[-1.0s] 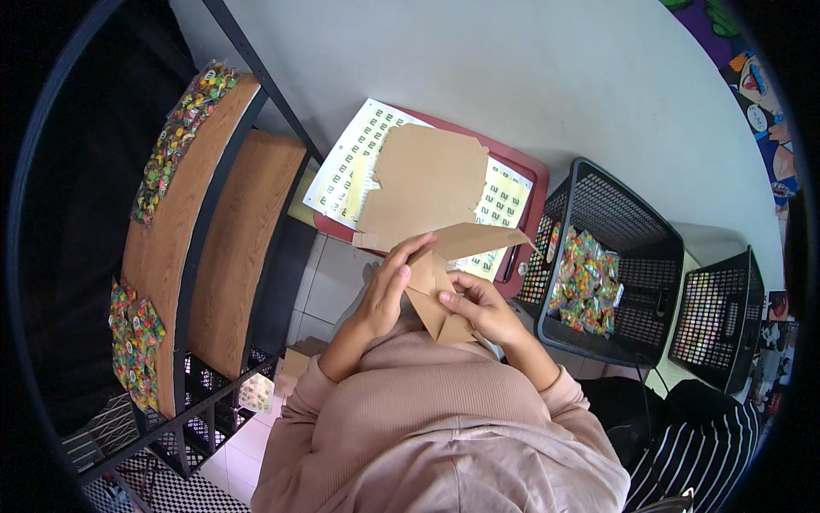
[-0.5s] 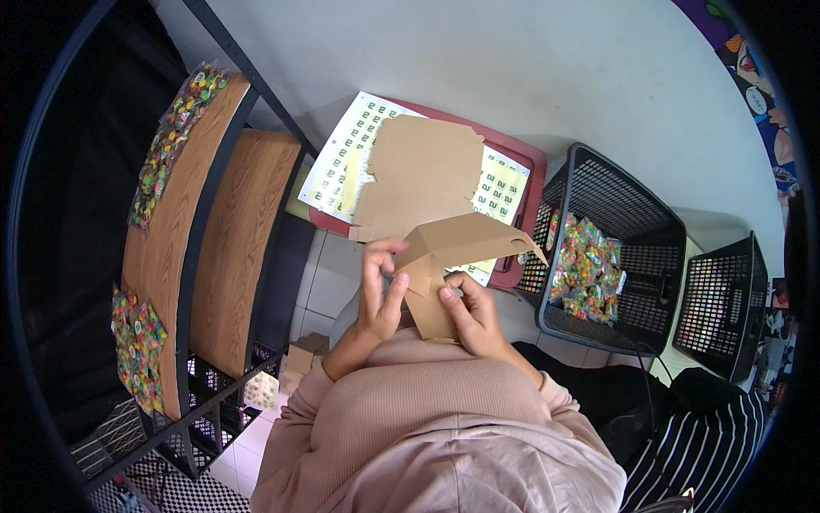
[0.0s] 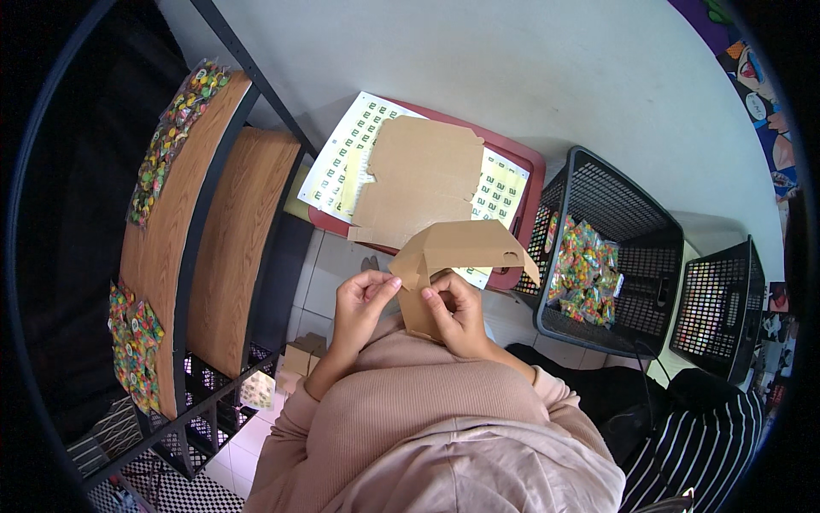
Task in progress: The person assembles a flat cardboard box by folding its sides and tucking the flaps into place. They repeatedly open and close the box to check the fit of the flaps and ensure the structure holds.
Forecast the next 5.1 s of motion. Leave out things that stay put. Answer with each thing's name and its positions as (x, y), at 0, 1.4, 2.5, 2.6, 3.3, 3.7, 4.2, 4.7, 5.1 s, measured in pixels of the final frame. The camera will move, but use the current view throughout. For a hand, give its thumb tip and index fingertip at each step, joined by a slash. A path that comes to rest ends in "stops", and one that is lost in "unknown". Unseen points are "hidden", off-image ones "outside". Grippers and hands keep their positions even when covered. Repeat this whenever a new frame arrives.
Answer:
brown cardboard folding box: (443, 267) (450, 255) (390, 182) (391, 179) (495, 282) (501, 244) (469, 237) (458, 240) (456, 239)
left hand: (397, 282)/(397, 283) (405, 266)/(399, 260) (422, 183)/(446, 184) (421, 184)/(448, 186) (499, 237)/(519, 234) (508, 225)/(523, 201) (492, 228)/(502, 215) (484, 217)/(492, 206) (481, 217)/(490, 201)
right hand: (425, 294)/(429, 296) (423, 274)/(433, 264) (415, 228)/(416, 218) (419, 232)/(414, 217) (538, 242)/(530, 218) (545, 243)/(546, 209) (526, 247)/(524, 212) (510, 253)/(500, 228) (510, 249)/(506, 226)

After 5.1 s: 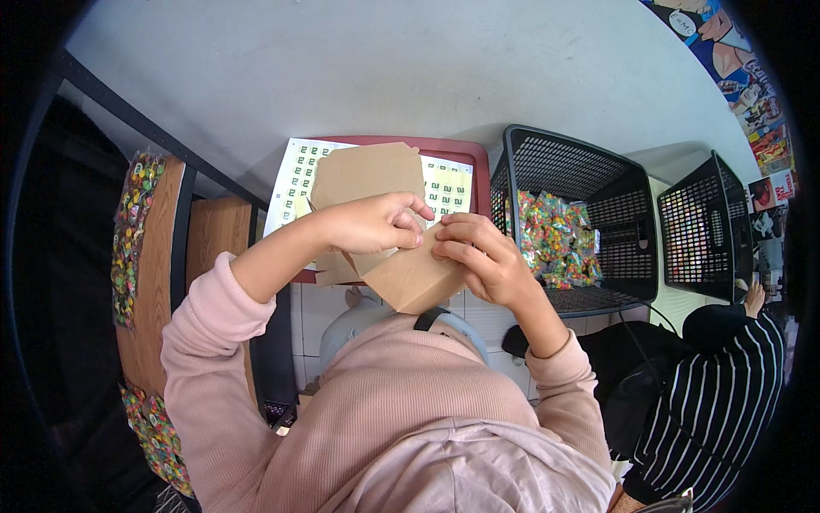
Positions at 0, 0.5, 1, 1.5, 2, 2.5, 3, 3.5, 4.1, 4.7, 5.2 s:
brown cardboard folding box: (402, 269) (399, 276) (408, 274) (405, 264) (408, 220) (428, 189) (443, 187) (458, 238) (444, 261) (436, 262) (438, 258)
left hand: (420, 241)/(428, 219) (416, 247)/(414, 217) (422, 248)/(415, 220) (430, 248)/(429, 213) (435, 236)/(458, 203) (444, 266)/(439, 194) (432, 264)/(365, 196) (395, 320)/(368, 221) (365, 224)/(396, 212) (380, 211)/(391, 202) (371, 205)/(377, 185)
right hand: (457, 263)/(444, 245) (456, 272)/(436, 254) (463, 274)/(452, 262) (463, 270)/(453, 234) (453, 266)/(455, 246) (451, 230)/(457, 228) (402, 263)/(404, 256) (537, 212)/(533, 200) (529, 214)/(504, 196) (494, 211)/(490, 198) (522, 194)/(540, 165)

